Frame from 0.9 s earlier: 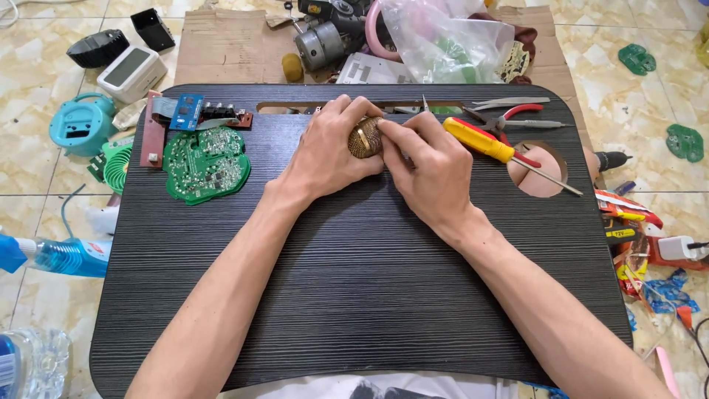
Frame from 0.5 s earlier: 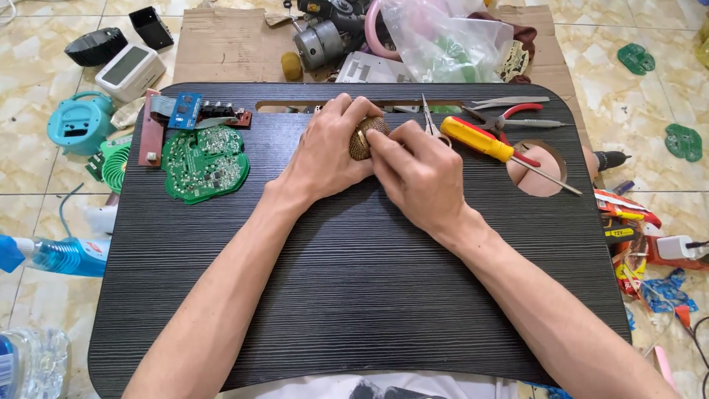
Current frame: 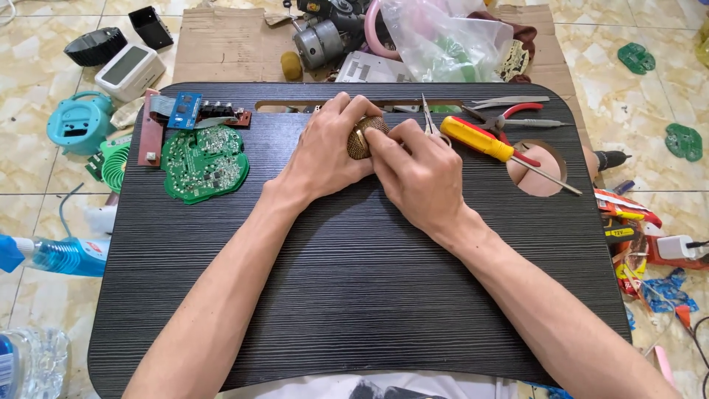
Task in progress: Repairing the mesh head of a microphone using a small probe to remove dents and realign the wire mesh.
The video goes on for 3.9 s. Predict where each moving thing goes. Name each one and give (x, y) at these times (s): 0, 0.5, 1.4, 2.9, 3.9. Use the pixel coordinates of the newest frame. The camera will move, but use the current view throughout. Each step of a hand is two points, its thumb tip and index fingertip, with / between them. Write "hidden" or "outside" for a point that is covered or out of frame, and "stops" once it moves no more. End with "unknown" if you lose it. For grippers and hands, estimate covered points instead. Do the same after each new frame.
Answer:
right hand: (377, 145)/(366, 132) (376, 143)/(367, 129) (377, 141)/(367, 130) (387, 136)/(380, 123) (377, 147)/(367, 135)

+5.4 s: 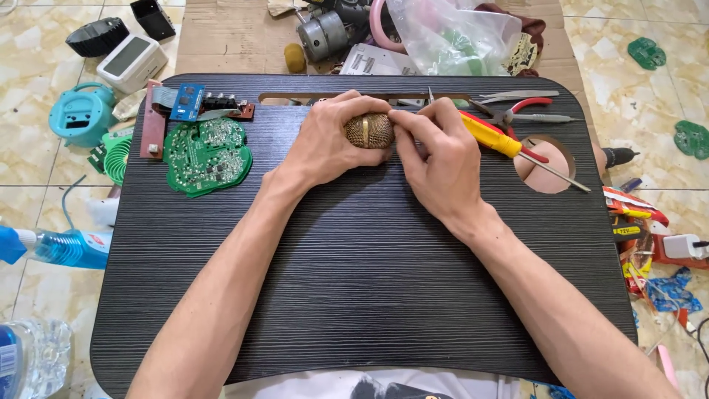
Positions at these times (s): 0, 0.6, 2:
microphone with gold mesh head: (369, 131) (364, 128) (365, 103)
left hand: (385, 156)/(393, 110) (385, 157)/(393, 112) (386, 122)/(377, 77)
right hand: (398, 126)/(389, 115) (386, 136)/(371, 124) (409, 125)/(403, 116)

